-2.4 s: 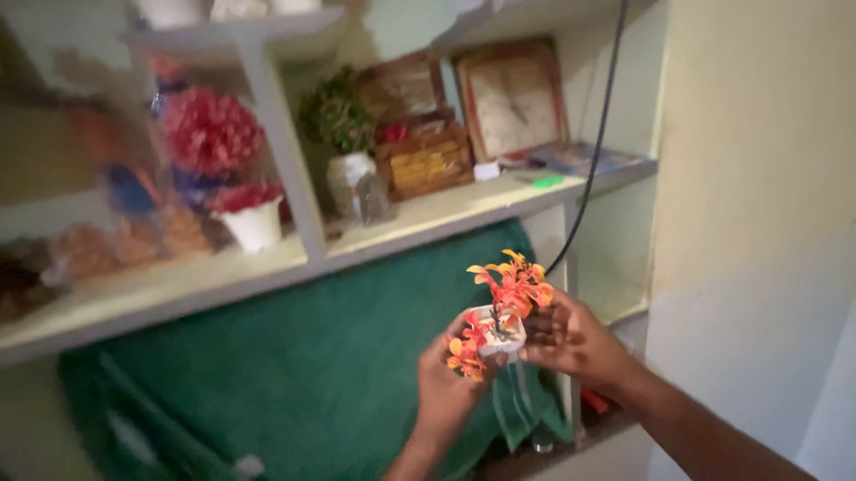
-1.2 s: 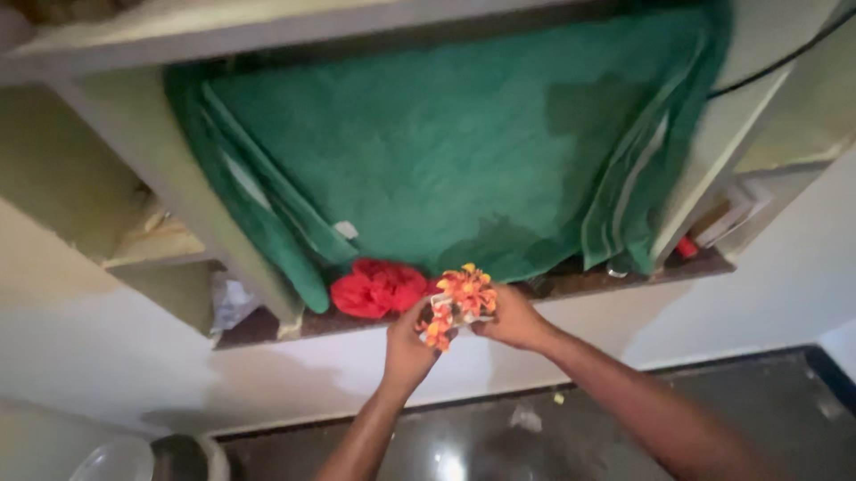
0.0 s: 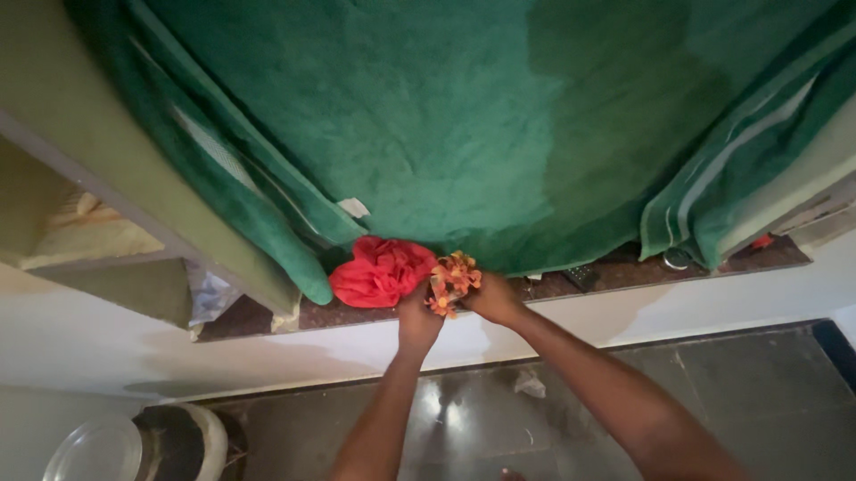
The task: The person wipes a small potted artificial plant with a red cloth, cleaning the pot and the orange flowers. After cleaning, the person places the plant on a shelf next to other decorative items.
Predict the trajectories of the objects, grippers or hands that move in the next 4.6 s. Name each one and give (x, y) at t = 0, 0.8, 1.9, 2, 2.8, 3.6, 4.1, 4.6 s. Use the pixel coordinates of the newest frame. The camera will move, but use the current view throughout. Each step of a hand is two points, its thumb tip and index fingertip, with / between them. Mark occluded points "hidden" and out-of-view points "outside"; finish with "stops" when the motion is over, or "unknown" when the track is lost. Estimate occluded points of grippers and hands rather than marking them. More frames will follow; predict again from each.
small white pot with orange artificial flowers: (451, 285) (423, 319) stops
red cloth: (383, 273) (355, 281) (333, 283) (339, 295) (445, 345) (467, 326) (479, 355) (457, 350)
left hand: (446, 296)/(439, 279) (404, 335)/(394, 309) (369, 366)/(340, 337) (370, 380)/(327, 340) (396, 377)/(408, 345) (401, 390)/(334, 338) (445, 369)/(467, 335) (430, 382)/(419, 333)
right hand: (461, 297)/(460, 282) (366, 305)/(354, 262) (345, 291)/(325, 265) (351, 308)/(335, 279) (479, 397)/(460, 351) (561, 363)/(522, 315) (501, 391)/(504, 324) (480, 367)/(477, 329)

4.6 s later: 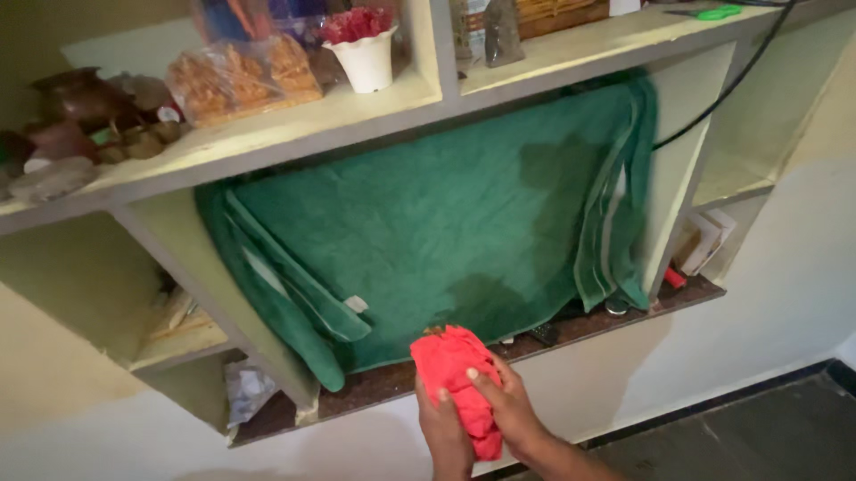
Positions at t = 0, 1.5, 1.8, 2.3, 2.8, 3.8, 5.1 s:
small white pot with orange artificial flowers: (433, 330) (433, 330) (433, 330) (429, 349) (431, 348) (384, 367) (375, 361)
red cloth: (457, 381) (475, 393) (471, 403) (476, 365) (462, 370) (409, 400) (405, 401)
left hand: (441, 384)/(427, 356) (492, 419)/(465, 383) (488, 431)/(461, 396) (434, 388)/(411, 362) (436, 367)/(426, 354) (392, 380)/(404, 365) (379, 381)/(398, 367)
right hand: (476, 373)/(470, 353) (488, 378)/(465, 379) (483, 395)/(460, 395) (483, 341)/(470, 340) (462, 345)/(450, 340) (422, 411)/(407, 389) (416, 425)/(407, 407)

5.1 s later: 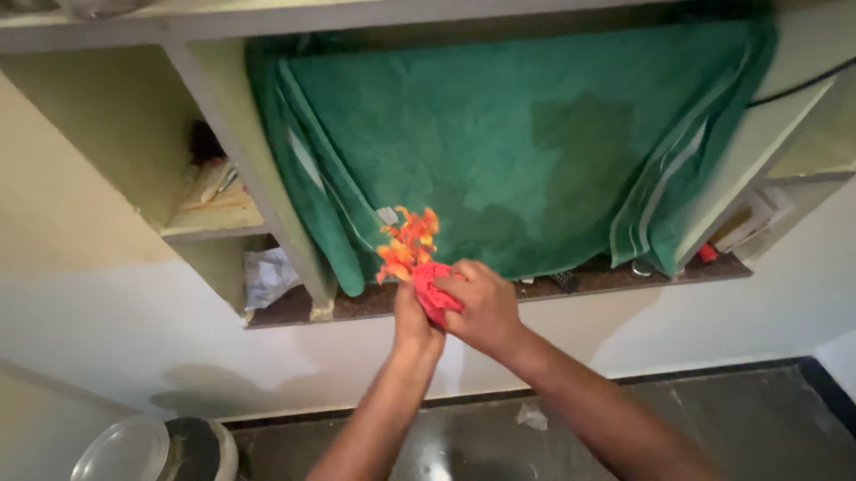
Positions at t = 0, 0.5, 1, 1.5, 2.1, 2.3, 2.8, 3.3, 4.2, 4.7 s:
small white pot with orange artificial flowers: (408, 251) (413, 251) (409, 258) (406, 265) (409, 264) (408, 260) (407, 264) (409, 275) (414, 281) (435, 272)
red cloth: (433, 290) (431, 290) (431, 309) (435, 330) (434, 321) (426, 310) (434, 311) (449, 303) (463, 298) (449, 319)
left hand: (407, 273)/(426, 264) (415, 269)/(431, 263) (408, 276)/(423, 266) (400, 270)/(415, 263) (411, 276)/(423, 266) (407, 271)/(421, 260) (401, 275)/(417, 270) (409, 285)/(413, 269) (408, 292)/(425, 282) (427, 287)/(436, 266)
right hand: (440, 313)/(435, 295) (432, 303)/(424, 283) (437, 311)/(425, 290) (444, 324)/(425, 311) (447, 323)/(426, 306) (438, 325)/(422, 302) (434, 320)/(426, 299) (452, 311)/(443, 286) (473, 293)/(460, 270) (442, 326)/(438, 304)

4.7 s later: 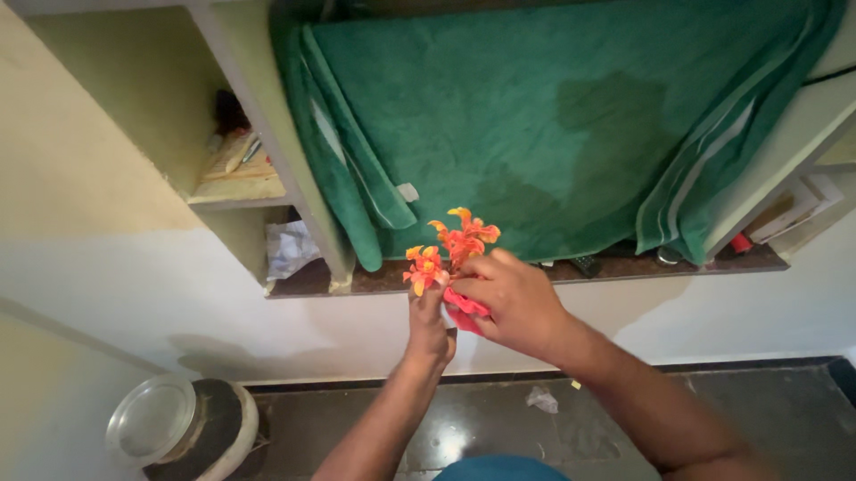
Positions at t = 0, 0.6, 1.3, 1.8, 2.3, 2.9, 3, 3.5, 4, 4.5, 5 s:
small white pot with orange artificial flowers: (452, 259) (451, 277) (445, 272) (448, 281) (439, 262) (444, 280) (444, 281) (428, 267) (439, 255) (440, 247) (447, 241)
red cloth: (464, 307) (488, 314) (472, 308) (485, 325) (466, 318) (479, 327) (480, 328) (485, 302) (489, 292) (480, 282) (504, 273)
left hand: (442, 274)/(451, 253) (430, 269)/(476, 254) (427, 276)/(455, 265) (434, 274)/(477, 272) (431, 278)/(456, 264) (435, 284)/(460, 268) (435, 284)/(462, 266) (413, 263)/(444, 252) (434, 248)/(462, 249) (417, 238)/(460, 226) (420, 235)/(455, 229)
right hand: (457, 314)/(453, 292) (474, 319)/(468, 296) (473, 312)/(465, 284) (477, 330)/(479, 301) (469, 319)/(460, 291) (478, 330)/(472, 306) (481, 330)/(474, 306) (493, 304)/(479, 281) (483, 286)/(480, 263) (485, 286)/(476, 258) (494, 256)/(500, 240)

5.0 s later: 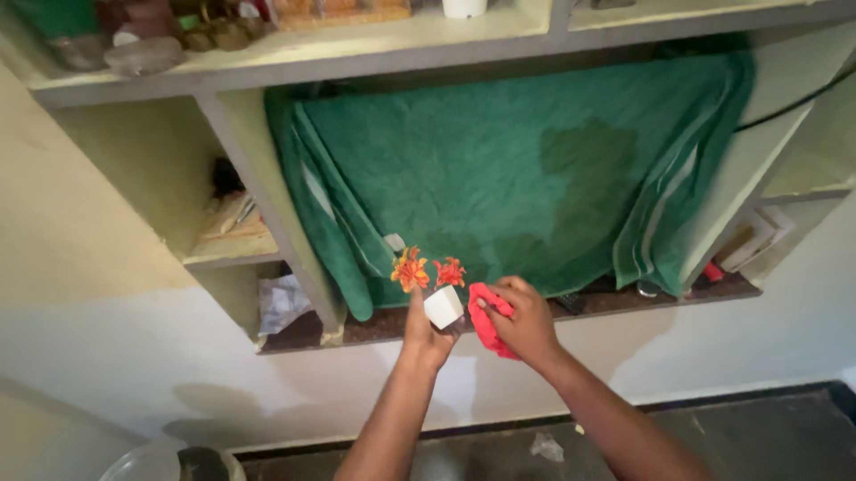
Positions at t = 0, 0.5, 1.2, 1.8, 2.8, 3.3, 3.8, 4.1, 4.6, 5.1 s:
small white pot with orange artificial flowers: (436, 289) (438, 288) (435, 276) (420, 277) (421, 281) (426, 286) (434, 279) (423, 264) (426, 279) (429, 291)
red cloth: (490, 318) (489, 314) (473, 305) (459, 323) (458, 332) (463, 319) (474, 322) (455, 318) (458, 340) (454, 350)
left hand: (410, 283)/(443, 277) (416, 273)/(450, 270) (433, 272)/(454, 270) (390, 278)/(440, 264) (378, 282)/(438, 270) (392, 282)/(441, 267) (403, 274)/(432, 267) (417, 278)/(435, 272) (403, 286)/(442, 282) (404, 297)/(436, 289)
right hand: (480, 301)/(485, 286) (480, 298)/(485, 283) (477, 312)/(473, 287) (463, 326)/(461, 303) (460, 348)/(456, 317) (464, 319)/(460, 291) (466, 306)/(469, 290) (458, 329)/(455, 301) (464, 350)/(455, 331) (462, 358)/(447, 334)

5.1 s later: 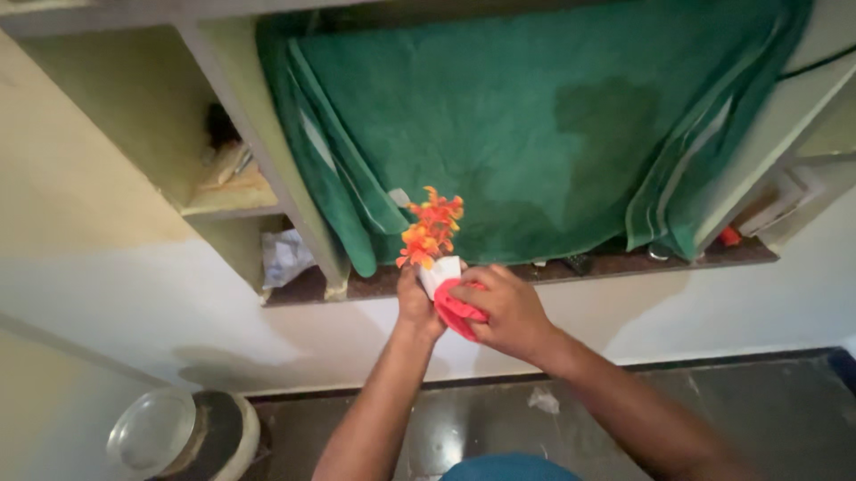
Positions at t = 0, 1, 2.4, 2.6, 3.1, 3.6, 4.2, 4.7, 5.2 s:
small white pot with orange artificial flowers: (433, 247) (450, 268) (427, 259) (428, 254) (438, 258) (453, 261) (458, 264) (460, 276) (463, 289)
red cloth: (459, 307) (499, 289) (478, 288) (460, 281) (485, 271) (509, 260) (471, 272) (495, 239) (474, 253)
left hand: (408, 253)/(441, 245) (452, 279)/(442, 265) (429, 268)/(431, 271) (431, 265)/(434, 267) (437, 262)/(440, 267) (451, 267)/(452, 271) (451, 274)/(461, 274) (452, 280)/(461, 285) (455, 286)/(461, 291)
right hand: (467, 316)/(452, 291) (480, 270)/(483, 262) (483, 293)/(467, 275) (466, 292)/(456, 275) (488, 276)/(473, 257) (511, 257)/(490, 240) (482, 277)/(469, 263) (493, 255)/(486, 234) (489, 263)/(474, 250)

